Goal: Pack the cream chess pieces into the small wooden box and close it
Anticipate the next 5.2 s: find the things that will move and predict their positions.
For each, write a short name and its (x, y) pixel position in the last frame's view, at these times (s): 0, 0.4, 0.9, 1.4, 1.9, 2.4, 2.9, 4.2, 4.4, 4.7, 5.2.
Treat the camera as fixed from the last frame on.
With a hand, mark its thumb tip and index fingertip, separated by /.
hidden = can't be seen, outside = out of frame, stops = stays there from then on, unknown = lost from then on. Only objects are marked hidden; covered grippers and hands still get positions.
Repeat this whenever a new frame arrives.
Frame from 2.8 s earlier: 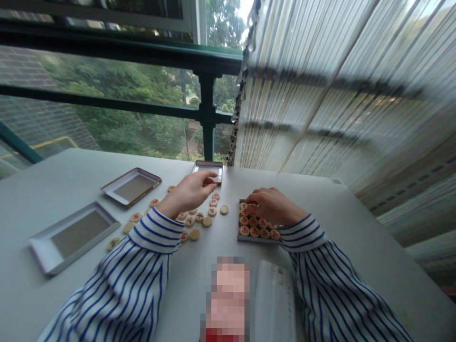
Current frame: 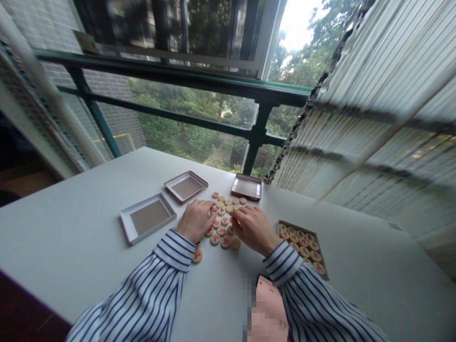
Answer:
round cream chess piece: (214, 209) (217, 206) (230, 208) (260, 211) (278, 207) (284, 215) stops
left hand: (216, 212)/(217, 206) (218, 209)/(220, 200) (233, 213)/(229, 204) (263, 217)/(261, 206) (285, 215)/(280, 204) (289, 224)/(286, 213) (288, 225)/(284, 215) (284, 219)/(284, 211) (283, 218)/(282, 210) (283, 215)/(280, 211) (284, 213)/(281, 212)
right hand: (234, 219)/(231, 220) (236, 218)/(232, 217) (253, 211)/(248, 208) (281, 219)/(275, 217) (297, 214)/(289, 211) (292, 214)/(285, 214) (292, 214)/(285, 214) (290, 217)/(282, 214) (288, 218)/(281, 215) (289, 218)/(282, 214) (286, 222)/(279, 215)

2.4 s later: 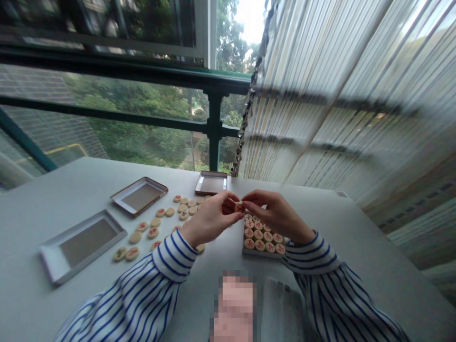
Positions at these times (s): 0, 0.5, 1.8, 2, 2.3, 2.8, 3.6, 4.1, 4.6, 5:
round cream chess piece: (239, 206) (239, 207) (239, 205) (239, 207) (240, 206) (238, 207) (247, 208) (251, 213) stops
left hand: (244, 214)/(242, 204) (244, 216)/(240, 206) (239, 211)/(241, 202) (238, 210)/(239, 201) (238, 207)/(238, 203) (240, 204)/(239, 204) (240, 215)/(240, 208) (240, 223)/(243, 216) stops
right hand: (245, 204)/(241, 205) (245, 204)/(240, 205) (244, 207)/(239, 206) (243, 209)/(238, 207) (245, 208)/(239, 205) (241, 213)/(236, 208) (249, 211)/(247, 207) (253, 214)/(254, 215) stops

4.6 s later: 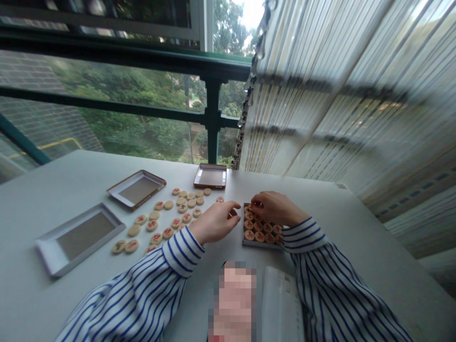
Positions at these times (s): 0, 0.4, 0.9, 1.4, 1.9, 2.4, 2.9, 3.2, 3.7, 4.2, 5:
left hand: (241, 216)/(243, 209) (240, 217)/(243, 209) (240, 217)/(242, 209) (241, 216)/(243, 209) (241, 215)/(243, 210) (234, 207)/(235, 200) (213, 185)/(214, 181) (208, 180)/(209, 178) (195, 173)/(194, 170) (186, 179)/(186, 178) (178, 231)/(179, 222)
right hand: (253, 208)/(254, 208) (253, 208)/(254, 209) (255, 209)/(252, 210) (254, 208)/(250, 210) (253, 209)/(251, 210) (257, 198)/(255, 200) (258, 187)/(254, 189) (257, 187)/(251, 186) (254, 188)/(248, 186) (247, 195)/(240, 191) (238, 195)/(234, 191)

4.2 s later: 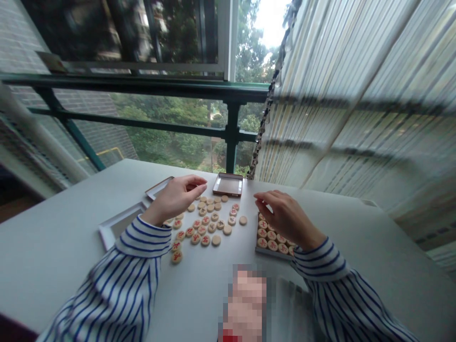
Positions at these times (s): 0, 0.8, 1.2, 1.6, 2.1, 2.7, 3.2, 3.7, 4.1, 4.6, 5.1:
round cream chess piece: hidden hidden hidden hidden (205, 237) (207, 228) (216, 224) (231, 221) (249, 215) (249, 227) (250, 226)
left hand: (208, 186)/(208, 185) (199, 230)/(200, 223) (204, 244)/(209, 234) (205, 245)/(209, 235) (206, 242)/(210, 235) (207, 231)/(209, 222) (213, 232)/(213, 224) (232, 226)/(232, 216) (253, 220)/(250, 211) (252, 232)/(248, 223) (252, 233)/(248, 221)
right hand: (260, 204)/(254, 199) (252, 203)/(248, 199) (217, 225)/(219, 229) (217, 228)/(216, 231) (218, 230)/(216, 232) (220, 228)/(218, 229) (234, 222)/(231, 223) (251, 217)/(246, 215) (263, 208)/(258, 208) (257, 220)/(253, 221) (254, 223)/(250, 224)

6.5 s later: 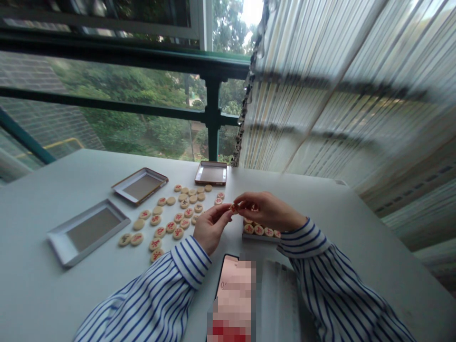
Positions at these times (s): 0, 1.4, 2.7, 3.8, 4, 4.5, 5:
round cream chess piece: (234, 208) (258, 198) (257, 203) stops
left hand: (234, 212)/(233, 206) (246, 230)/(250, 222) (246, 233)/(251, 226) stops
right hand: (239, 213)/(233, 208) (262, 202)/(258, 199) (259, 204)/(258, 204) stops

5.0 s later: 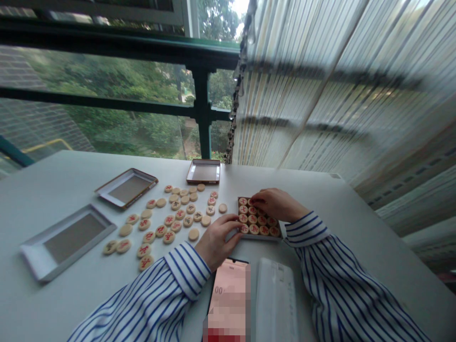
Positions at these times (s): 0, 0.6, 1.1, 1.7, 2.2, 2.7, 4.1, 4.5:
round cream chess piece: hidden hidden hidden hidden (212, 199) (213, 195) (243, 193) (245, 191)
left hand: (240, 233)/(246, 227) (241, 234)/(246, 226) (235, 226)/(237, 218) (216, 195)/(210, 191) (215, 200)/(210, 202) (216, 194)/(212, 198) (246, 197)/(246, 193) (247, 193)/(247, 191)
right hand: (254, 203)/(250, 203) (261, 188)/(257, 187) (260, 189)/(255, 189) (255, 192)/(251, 193) (249, 197)/(247, 197) (249, 197)/(247, 198) (249, 192)/(244, 194) (250, 193)/(246, 194)

